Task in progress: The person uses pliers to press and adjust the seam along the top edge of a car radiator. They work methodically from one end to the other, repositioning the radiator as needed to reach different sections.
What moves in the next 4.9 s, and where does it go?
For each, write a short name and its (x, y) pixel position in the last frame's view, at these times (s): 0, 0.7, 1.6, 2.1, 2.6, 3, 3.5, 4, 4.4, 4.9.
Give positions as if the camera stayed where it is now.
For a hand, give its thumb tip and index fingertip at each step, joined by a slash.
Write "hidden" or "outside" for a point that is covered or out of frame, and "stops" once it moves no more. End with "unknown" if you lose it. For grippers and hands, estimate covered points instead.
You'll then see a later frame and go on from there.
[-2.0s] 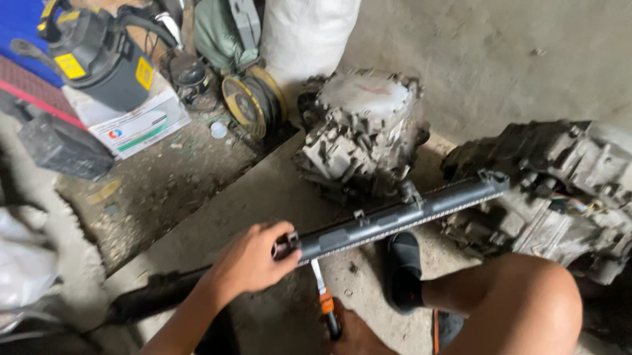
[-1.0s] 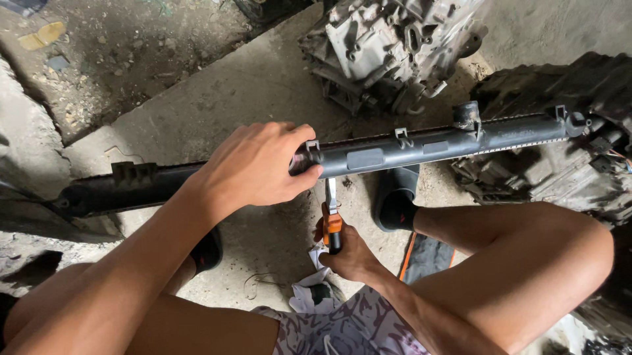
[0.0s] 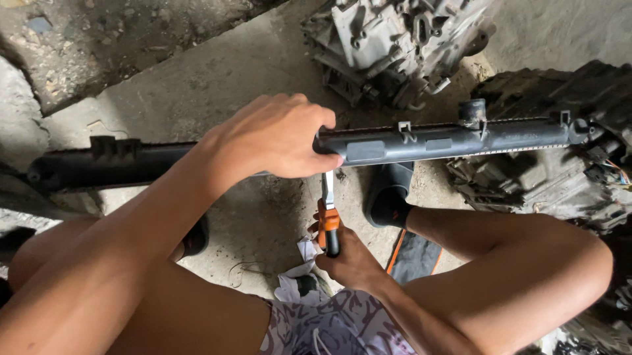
car radiator with black top tank: (311, 156) (309, 150) (308, 152) (322, 150) (344, 152) (313, 145) (311, 150) (313, 152) (312, 147) (312, 147)
orange and black pliers: (330, 218) (334, 214) (333, 217) (346, 225) (348, 218) (339, 209) (340, 208) (340, 212) (340, 207) (343, 205)
left hand: (333, 165)/(319, 138) (332, 157)/(315, 134) (335, 160)/(317, 138) (342, 162)/(328, 137) (358, 167)/(340, 138) (336, 154)/(318, 129) (330, 167)/(322, 127) (337, 172)/(323, 131) (339, 162)/(324, 123) (341, 160)/(325, 125)
right hand: (320, 258)/(313, 229) (323, 247)/(323, 196) (322, 253)/(319, 235) (332, 269)/(331, 245) (342, 258)/(337, 227) (330, 236)/(329, 206) (330, 234)/(330, 214) (326, 241)/(328, 213) (325, 236)/(326, 205) (333, 232)/(330, 204)

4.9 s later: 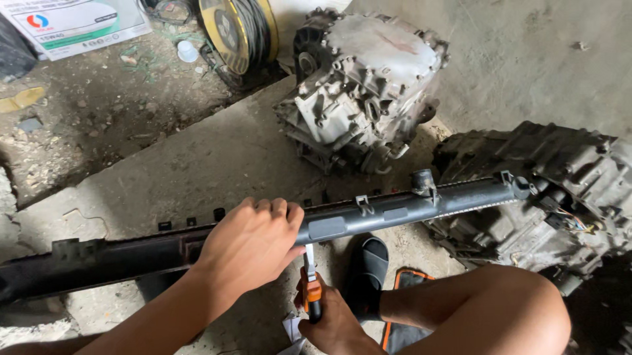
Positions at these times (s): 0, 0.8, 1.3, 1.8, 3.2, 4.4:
car radiator with black top tank: (269, 238) (266, 240) (268, 240) (267, 243) (263, 250) (268, 249)
orange and black pliers: (312, 289) (314, 299) (314, 296) (320, 294) (317, 300) (318, 302)
left hand: (298, 248)/(280, 214) (296, 252)/(277, 221) (296, 248)/(278, 217) (298, 250)/(279, 218) (288, 260)/(275, 228) (305, 260)/(278, 233)
right hand: (303, 322)/(299, 288) (308, 341)/(309, 305) (306, 334)/(302, 292) (311, 327)/(311, 292) (311, 328)/(305, 301) (302, 331)/(303, 293)

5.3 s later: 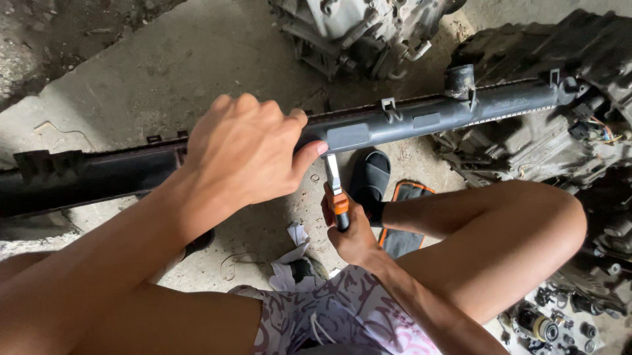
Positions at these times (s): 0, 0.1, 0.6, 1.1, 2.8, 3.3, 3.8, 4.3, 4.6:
car radiator with black top tank: (276, 150) (275, 150) (275, 153) (291, 146) stops
orange and black pliers: (340, 202) (339, 203) (330, 207) (354, 231) (309, 100) (278, 106) (273, 109) (261, 116) (279, 107)
left hand: (319, 147)/(286, 126) (316, 149)/(281, 132) (313, 151)/(283, 126) (366, 158)/(316, 46) unknown
right hand: (332, 228)/(322, 193) (331, 231)/(321, 195) (318, 245)/(314, 199) (337, 277)/(329, 220) (321, 170)/(299, 138) (355, 203)/(336, 167) (347, 205)/(332, 169) (331, 205)/(314, 175) (371, 197)/(365, 147)

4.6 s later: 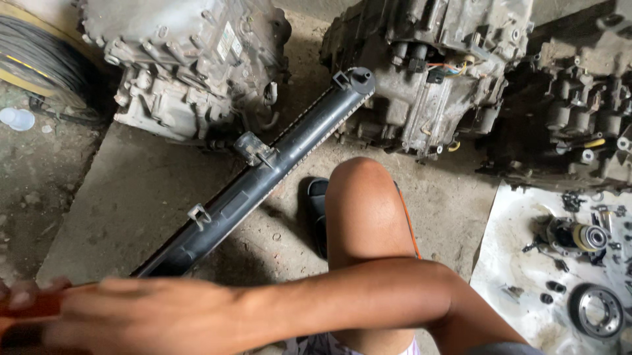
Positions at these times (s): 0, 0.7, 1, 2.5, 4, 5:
car radiator with black top tank: (132, 294) (158, 274) (151, 303) (73, 302) (89, 269) (86, 271)
orange and black pliers: (30, 312) (117, 198) (215, 117) (354, 110) (312, 228) (270, 235)
left hand: outside/(13, 287) (170, 300)/(141, 257) (215, 276)/(187, 238) (140, 279)/(131, 249) (136, 268)/(105, 231) (159, 240)/(132, 215)
right hand: outside/(48, 346) (175, 268)/(146, 254) (241, 204)/(243, 195) (348, 104)/(344, 93) (318, 280)/(306, 258) (273, 273)/(264, 262)

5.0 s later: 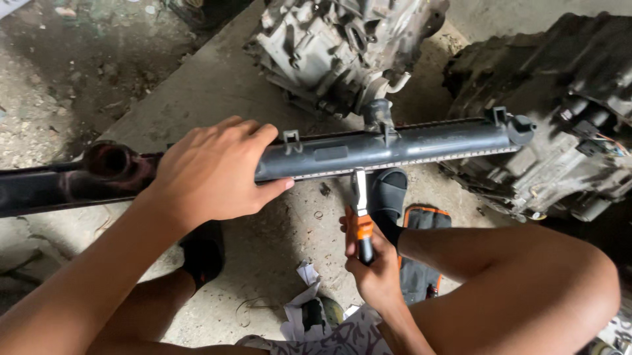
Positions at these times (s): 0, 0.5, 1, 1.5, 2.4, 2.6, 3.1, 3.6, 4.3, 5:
car radiator with black top tank: (183, 176) (187, 178) (191, 179) (188, 182) (185, 187) (190, 186) (186, 189) (188, 187) (177, 192) (171, 190)
orange and black pliers: (362, 226) (330, 235) (310, 237) (307, 241) (307, 245) (313, 242) (315, 244) (322, 243) (330, 248) (379, 235)
left hand: (283, 185)/(262, 146) (280, 183)/(263, 145) (278, 186)/(265, 139) (280, 187)/(261, 143) (275, 194)/(258, 152) (276, 193)/(258, 153) (276, 196)/(259, 149) (277, 195)/(257, 154) (277, 196)/(256, 155) (278, 196)/(258, 161)
right hand: (349, 263)/(348, 249) (323, 276)/(314, 235) (297, 280)/(294, 236) (291, 287)/(305, 241) (296, 303)/(292, 248) (300, 304)/(297, 247) (302, 301)/(297, 252) (311, 302)/(309, 242) (322, 305)/(317, 249) (368, 289)/(364, 228)

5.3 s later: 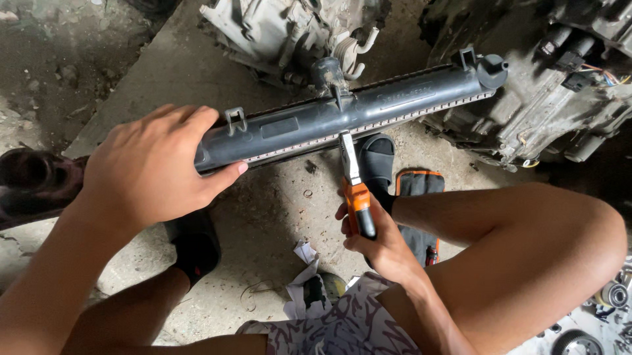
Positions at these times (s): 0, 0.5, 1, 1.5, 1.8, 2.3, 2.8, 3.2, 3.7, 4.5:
orange and black pliers: (357, 198) (359, 199) (364, 198) (368, 202) (370, 198) (365, 197) (370, 201) (371, 195) (370, 193) (375, 195)
left hand: (234, 170)/(208, 135) (239, 166)/(215, 118) (387, 235)/(362, 214) (389, 233)/(375, 239) (397, 235)/(383, 226) (395, 232)/(383, 220) (395, 240)/(378, 205) (396, 233)/(372, 186) (395, 228)/(380, 191) (398, 231)/(382, 226)
right hand: (347, 249)/(343, 192) (355, 263)/(344, 215) (365, 259)/(359, 231) (372, 268)/(368, 233) (375, 260)/(374, 235) (366, 260)/(364, 235) (369, 261)/(370, 238) (369, 255)/(371, 232) (370, 252)/(371, 228) (384, 264)/(382, 239)

